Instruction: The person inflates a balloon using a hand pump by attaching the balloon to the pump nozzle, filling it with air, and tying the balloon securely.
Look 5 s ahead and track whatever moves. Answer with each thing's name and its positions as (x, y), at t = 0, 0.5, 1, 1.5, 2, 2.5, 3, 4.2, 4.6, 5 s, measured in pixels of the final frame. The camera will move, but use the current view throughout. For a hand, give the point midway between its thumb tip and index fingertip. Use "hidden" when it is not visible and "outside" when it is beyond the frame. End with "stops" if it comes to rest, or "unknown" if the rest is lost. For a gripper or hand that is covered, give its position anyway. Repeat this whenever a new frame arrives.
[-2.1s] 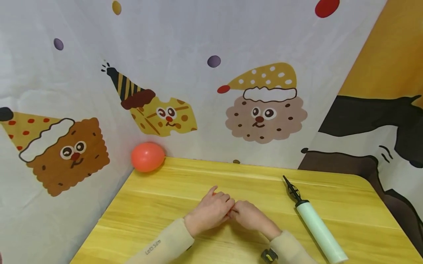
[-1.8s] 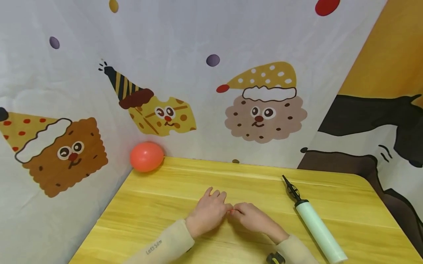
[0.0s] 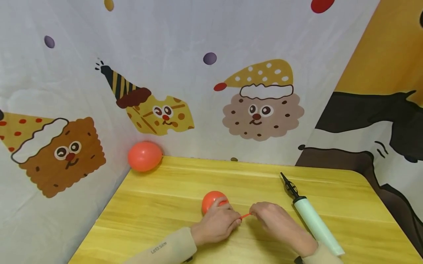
small red-orange balloon: (215, 203) (207, 198) (251, 203) (224, 231) (219, 219) (222, 215) (223, 212) (221, 215) (221, 219) (219, 222)
left hand: (241, 223) (234, 205) (247, 221) (244, 211) (224, 182) (232, 192) (240, 198) (236, 205) (233, 202) (233, 206)
right hand: (255, 216) (277, 207) (262, 185) (248, 187) (241, 198) (238, 206) (236, 204) (240, 200) (235, 196) (234, 202)

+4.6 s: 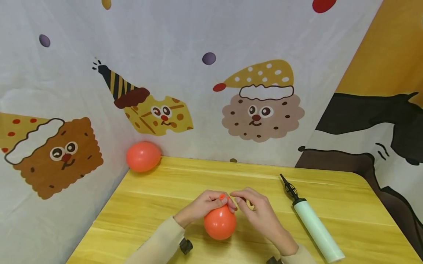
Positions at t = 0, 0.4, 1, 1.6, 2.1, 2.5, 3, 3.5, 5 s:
small red-orange balloon: (219, 222) (217, 225) (216, 229) (216, 229) (217, 231) (224, 232) (224, 229) (225, 226) (223, 219)
left hand: (232, 204) (232, 208) (232, 213) (231, 212) (230, 214) (238, 216) (238, 212) (237, 208) (234, 197)
right hand: (234, 199) (232, 205) (232, 210) (232, 208) (232, 210) (242, 215) (245, 217) (240, 212) (242, 197)

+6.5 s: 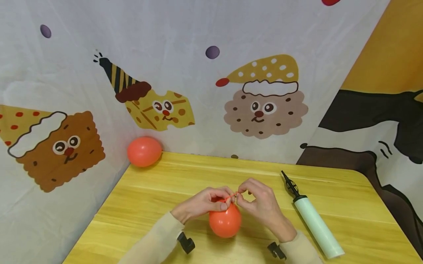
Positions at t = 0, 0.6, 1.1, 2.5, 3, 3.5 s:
small red-orange balloon: (225, 220) (226, 211) (229, 208) (236, 202) (238, 195) (232, 194)
left hand: (231, 208) (234, 192) (235, 189) (222, 185) (227, 186) (230, 192)
right hand: (241, 196) (241, 194) (238, 196) (236, 200) (240, 187) (236, 187)

